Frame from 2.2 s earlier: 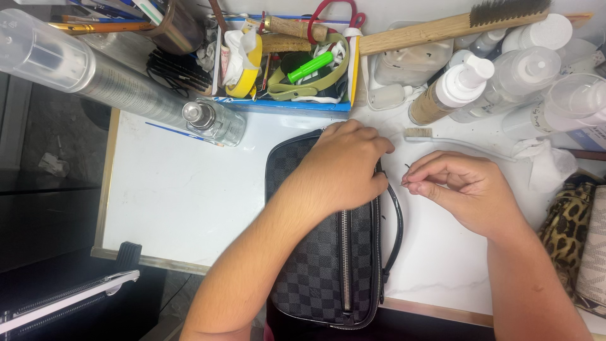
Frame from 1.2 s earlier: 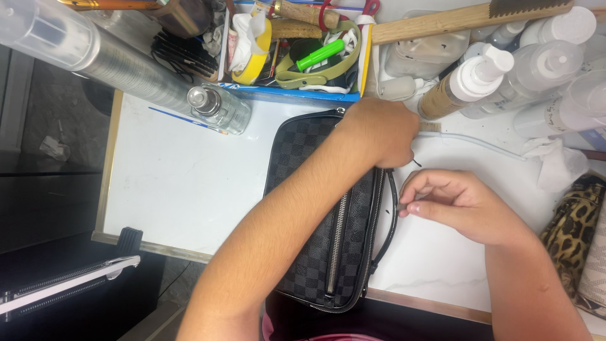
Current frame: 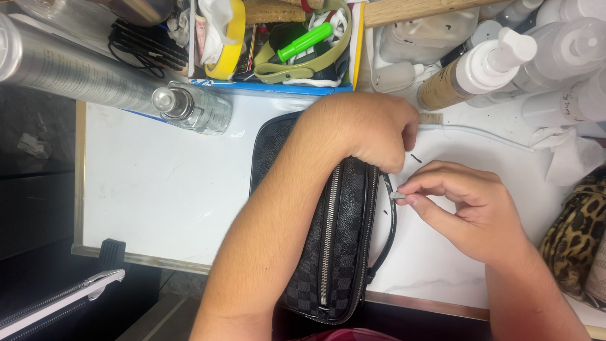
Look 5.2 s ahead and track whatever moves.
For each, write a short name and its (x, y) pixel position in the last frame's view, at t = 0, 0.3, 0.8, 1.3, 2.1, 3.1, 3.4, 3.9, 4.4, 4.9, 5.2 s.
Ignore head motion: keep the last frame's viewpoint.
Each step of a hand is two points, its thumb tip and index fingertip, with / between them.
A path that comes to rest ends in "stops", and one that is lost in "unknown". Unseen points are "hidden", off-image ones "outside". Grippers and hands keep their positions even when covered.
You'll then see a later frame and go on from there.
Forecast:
small metal blade: (398, 196) (399, 206) (400, 201) (397, 201) (394, 203) (394, 208) (395, 209) (394, 211) (394, 213) stops
left hand: (383, 167)/(401, 147) (370, 150)/(384, 144) (377, 152)/(391, 151) (383, 155)/(390, 149) (384, 157)/(387, 147) stops
right hand: (414, 200)/(402, 191) (413, 208)/(407, 200) (416, 206)/(407, 194) (411, 205)/(405, 195) (408, 207)/(401, 197) (411, 214)/(403, 203) (412, 214)/(403, 205) (412, 217)/(402, 208) (412, 220)/(403, 212) stops

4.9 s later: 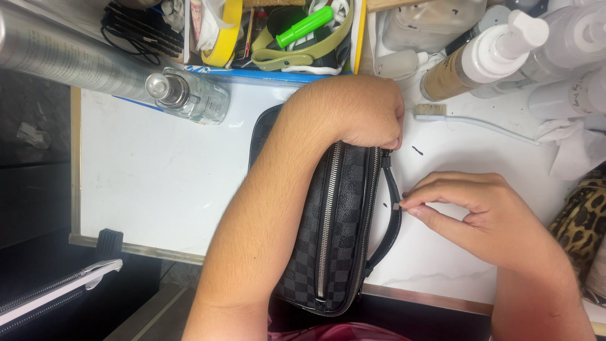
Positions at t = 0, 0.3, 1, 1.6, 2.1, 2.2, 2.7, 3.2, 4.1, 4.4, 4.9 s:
black checkered zip bag: (315, 208) (315, 208) (315, 209) (316, 209) (316, 209) (315, 209) (315, 208) (315, 206) (300, 205) stops
small metal blade: (398, 207) (399, 207) (398, 211) (399, 194) (398, 197) (397, 198) (396, 210) (398, 200) (372, 170) (369, 171) (370, 179)
left hand: (391, 147)/(390, 136) (390, 146)/(390, 135) (390, 147)/(388, 137) (393, 145)/(389, 137) (391, 146)/(390, 137) (392, 146)/(389, 137) (391, 146)/(389, 137) (385, 135)/(380, 128) (354, 153)/(355, 142) (356, 166)/(361, 150) (356, 165)/(360, 148)
right hand: (417, 213)/(407, 206) (417, 216)/(408, 208) (417, 221)/(406, 213) (415, 199)/(406, 190) (414, 203)/(405, 194) (415, 206)/(406, 197) (414, 216)/(406, 207) (416, 206)/(408, 196) (386, 171)/(379, 162) (383, 172)/(374, 164) (386, 181)/(377, 171)

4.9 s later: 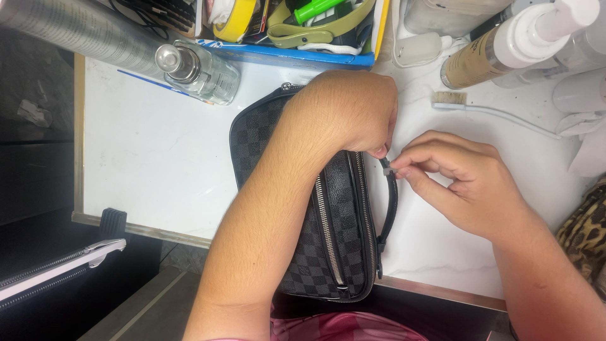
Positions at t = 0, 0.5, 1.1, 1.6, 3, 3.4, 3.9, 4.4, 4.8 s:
small metal blade: (389, 170) (392, 176) (392, 179) (392, 181) (395, 188) (395, 189) (395, 192) (395, 195) (397, 198)
right hand: (406, 174)/(398, 162) (412, 178)/(402, 171) (413, 182)/(403, 175) (414, 185)/(403, 177) (416, 190)/(404, 187) (415, 193)/(403, 189) (418, 195)/(406, 192) (418, 198)/(406, 194) (419, 201)/(409, 198)

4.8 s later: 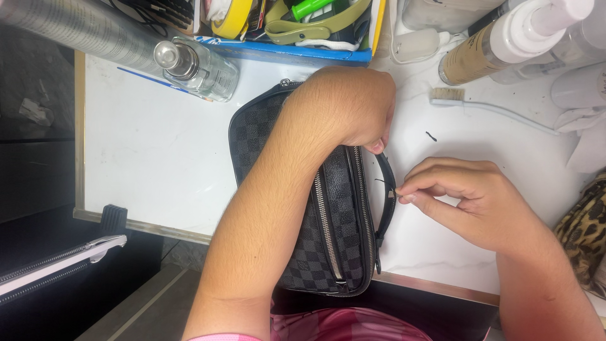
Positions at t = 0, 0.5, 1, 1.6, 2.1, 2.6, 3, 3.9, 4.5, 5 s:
small metal blade: (393, 194) (392, 197) (392, 199) (403, 166) (423, 134) (404, 166) (392, 160) (390, 165) (391, 167) (392, 170)
left hand: (374, 150)/(374, 139) (374, 150)/(374, 141) (374, 151)/(374, 138) (374, 151)/(374, 141) (403, 160)/(398, 141) (368, 131)/(376, 133) (378, 144)/(372, 130) (380, 152)/(380, 139) (377, 151)/(376, 137) unknown
right hand: (415, 197)/(405, 195) (414, 201)/(404, 199) (413, 206)/(402, 201) (421, 171)/(420, 161) (433, 133)/(443, 131) (423, 167)/(417, 156) (409, 161)/(401, 153) (406, 165)/(399, 160) stops

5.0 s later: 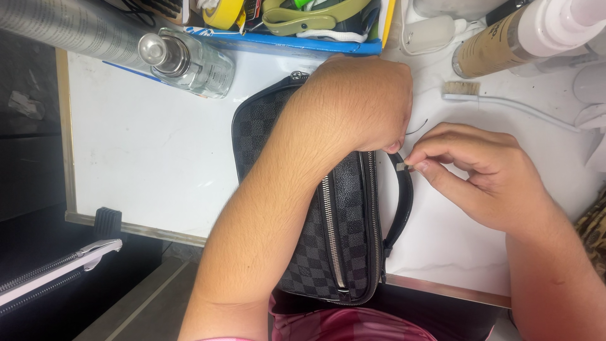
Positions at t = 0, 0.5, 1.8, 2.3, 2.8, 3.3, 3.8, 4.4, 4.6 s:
right hand: (422, 164)/(412, 158) (424, 169)/(414, 160) (425, 168)/(414, 161) (422, 170)/(412, 165) (419, 169)/(411, 162) (419, 172)/(410, 165) (418, 174)/(411, 168) (421, 176)/(413, 170) (420, 179)/(412, 171)

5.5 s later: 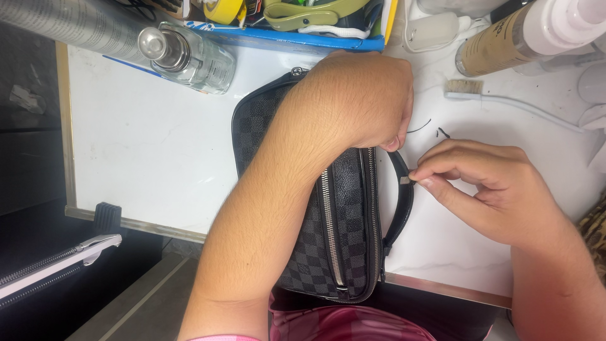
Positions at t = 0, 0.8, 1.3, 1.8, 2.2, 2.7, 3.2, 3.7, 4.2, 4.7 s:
small metal blade: (406, 180) (406, 180) (407, 182) (407, 186) (408, 189) (406, 202) (439, 171) (461, 142) (484, 132) (418, 188)
left hand: (387, 143)/(390, 141) (387, 144)/(390, 140) (387, 144)/(388, 140) (389, 141)/(391, 140) (388, 141)/(390, 139) (389, 139)/(391, 140) (386, 133)/(390, 137) (452, 164)/(447, 118) (424, 114)/(429, 118) (382, 172)/(403, 159)
right hand: (425, 182)/(415, 176) (428, 184)/(419, 175) (429, 188)/(419, 178) (428, 191)/(419, 185) (428, 194)/(419, 188) (425, 207)/(412, 200) (459, 177)/(445, 152) (472, 141)/(480, 140) (490, 138)/(504, 141) (436, 192)/(433, 180)

